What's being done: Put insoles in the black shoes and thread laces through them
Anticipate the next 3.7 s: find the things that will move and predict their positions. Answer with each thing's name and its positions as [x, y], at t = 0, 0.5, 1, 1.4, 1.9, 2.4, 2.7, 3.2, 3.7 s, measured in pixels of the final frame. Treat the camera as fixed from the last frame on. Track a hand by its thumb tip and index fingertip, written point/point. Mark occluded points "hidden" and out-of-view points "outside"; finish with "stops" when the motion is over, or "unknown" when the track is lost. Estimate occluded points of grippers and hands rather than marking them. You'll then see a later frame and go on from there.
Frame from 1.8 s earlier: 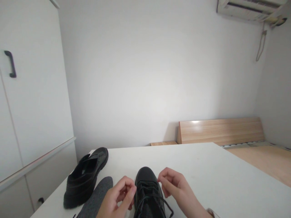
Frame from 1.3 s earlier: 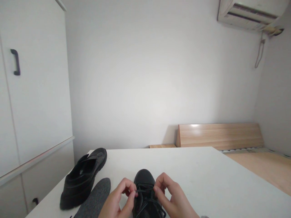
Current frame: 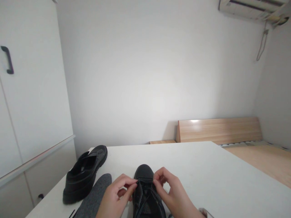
black shoelace: [145, 186] [150, 180] [147, 184] [145, 179] [143, 174] [147, 176] [144, 152] [108, 181] hidden
left hand: [138, 184]/[139, 187] [124, 168]/[123, 173] [116, 173]/[116, 189] [137, 178]/[139, 179] [133, 171]/[134, 178] [127, 179]/[125, 187] [98, 158]/[95, 170] [110, 157]/[113, 168] [118, 204]/[124, 191]
right hand: [152, 180]/[155, 185] [179, 154]/[179, 159] [164, 166]/[164, 172] [153, 177]/[152, 181] [157, 173]/[158, 175] [167, 182]/[167, 181] [191, 147]/[188, 148] [114, 186]/[105, 176] [155, 190]/[149, 187]

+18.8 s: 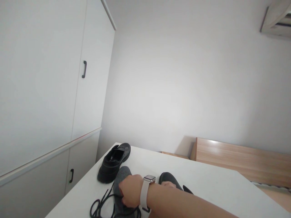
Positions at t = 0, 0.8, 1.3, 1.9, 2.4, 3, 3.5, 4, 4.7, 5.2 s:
black shoelace: [119, 205] [158, 176] [166, 181] [185, 185] [177, 189] [179, 187] [179, 187] [179, 187] [179, 189] [179, 189]
right hand: [124, 203]/[124, 197] [176, 178]/[177, 180] [187, 172]/[185, 173] [264, 179]/[254, 182] [218, 172]/[213, 175] [191, 190]/[190, 194] [191, 190]/[192, 198] [191, 192]/[187, 197] [195, 204]/[182, 195] [193, 201]/[183, 193]

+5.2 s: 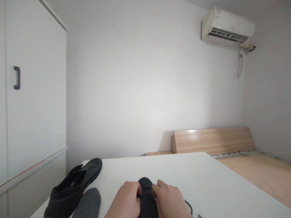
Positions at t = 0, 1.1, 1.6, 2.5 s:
black lace-up shoe: [147, 199] [149, 205] [149, 205] [151, 214]
black shoelace: [188, 205] [151, 185] [146, 186] [148, 143]
left hand: [132, 198]/[141, 195] [153, 184]/[143, 178] [141, 185]/[138, 187] [143, 171]/[156, 191]
right hand: [161, 201]/[153, 196] [153, 186]/[149, 184] [156, 182]/[151, 185] [149, 110]/[144, 110]

